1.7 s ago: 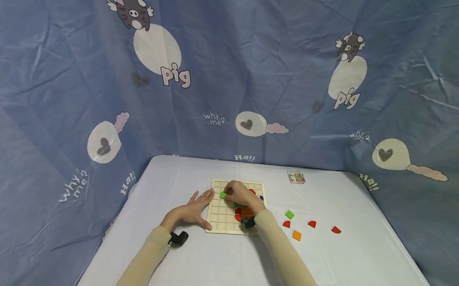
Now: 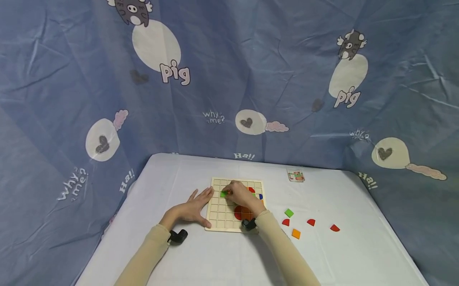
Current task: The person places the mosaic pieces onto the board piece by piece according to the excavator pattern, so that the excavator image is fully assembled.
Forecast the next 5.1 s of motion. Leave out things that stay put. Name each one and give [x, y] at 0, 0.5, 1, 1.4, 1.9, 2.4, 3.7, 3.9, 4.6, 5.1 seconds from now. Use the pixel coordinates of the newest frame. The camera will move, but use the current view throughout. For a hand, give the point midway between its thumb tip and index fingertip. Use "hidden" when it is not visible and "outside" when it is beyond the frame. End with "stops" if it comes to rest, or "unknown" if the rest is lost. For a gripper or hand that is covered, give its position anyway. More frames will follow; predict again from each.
red quarter-circle tile: [311, 222] [311, 222] [311, 222] [311, 222] [311, 222] [311, 222] [311, 222] [311, 222] [312, 223] [294, 211]
right hand: [219, 194] [219, 194] [219, 194] [219, 194] [217, 194] [217, 194] [277, 213] [298, 218] [308, 224] [289, 212]

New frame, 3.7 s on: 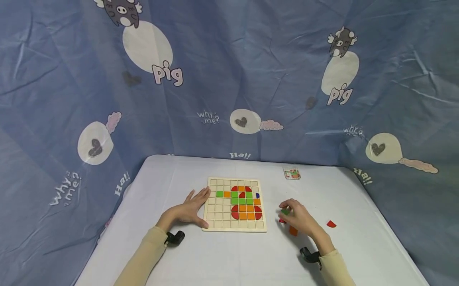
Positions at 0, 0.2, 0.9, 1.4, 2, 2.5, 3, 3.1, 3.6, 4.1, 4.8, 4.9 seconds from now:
red quarter-circle tile: [308, 219] [308, 219] [308, 220] [290, 208] [226, 195] [213, 194] stops
right hand: [274, 211] [294, 216] [304, 222] [285, 210] [222, 196] [209, 194] [208, 195] [208, 195] [220, 193] [267, 209] [281, 212] [282, 212]

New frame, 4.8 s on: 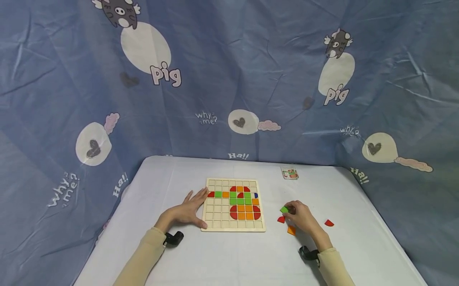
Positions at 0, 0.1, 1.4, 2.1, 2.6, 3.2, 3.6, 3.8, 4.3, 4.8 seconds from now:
green square tile: [285, 210] [285, 210] [225, 204] [210, 200] stops
right hand: [279, 211] [280, 212] [222, 205] [207, 201] [206, 201] [214, 196] [212, 199] [214, 199] [210, 201] [202, 205]

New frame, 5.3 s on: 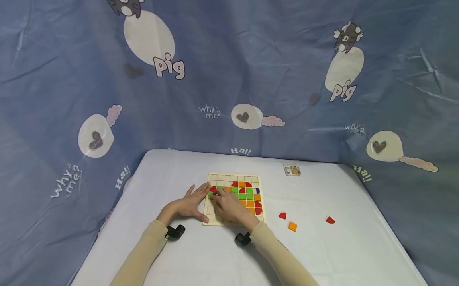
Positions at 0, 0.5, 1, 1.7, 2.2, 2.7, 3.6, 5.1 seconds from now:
orange square tile: [293, 226] [293, 226] [293, 227] [266, 213] [219, 205] [211, 202] stops
right hand: [207, 199] [237, 211] [287, 229] [262, 216] [214, 206] [207, 203] [205, 195] [245, 202]

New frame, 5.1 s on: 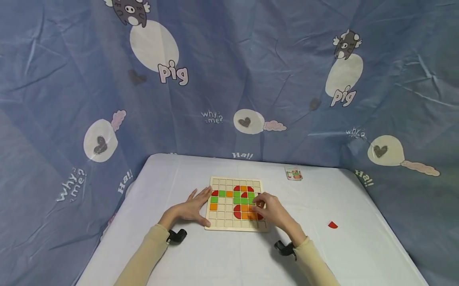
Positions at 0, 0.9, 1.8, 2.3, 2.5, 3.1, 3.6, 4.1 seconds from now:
red quarter-circle tile: hidden [288, 218] [249, 214] [214, 213] stops
right hand: [247, 206] [280, 219] [244, 216] [209, 215] [208, 215] [209, 214] [221, 215] [289, 219]

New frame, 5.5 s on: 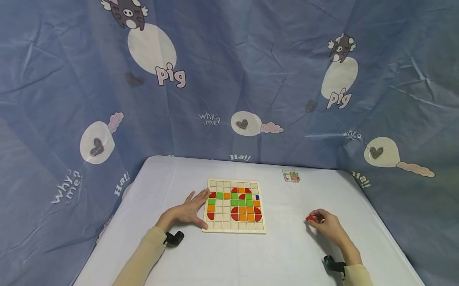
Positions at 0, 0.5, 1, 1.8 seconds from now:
red quarter-circle tile: [311, 218] [251, 212] [220, 214] [217, 215]
right hand: [304, 219] [244, 213] [214, 216] [211, 217]

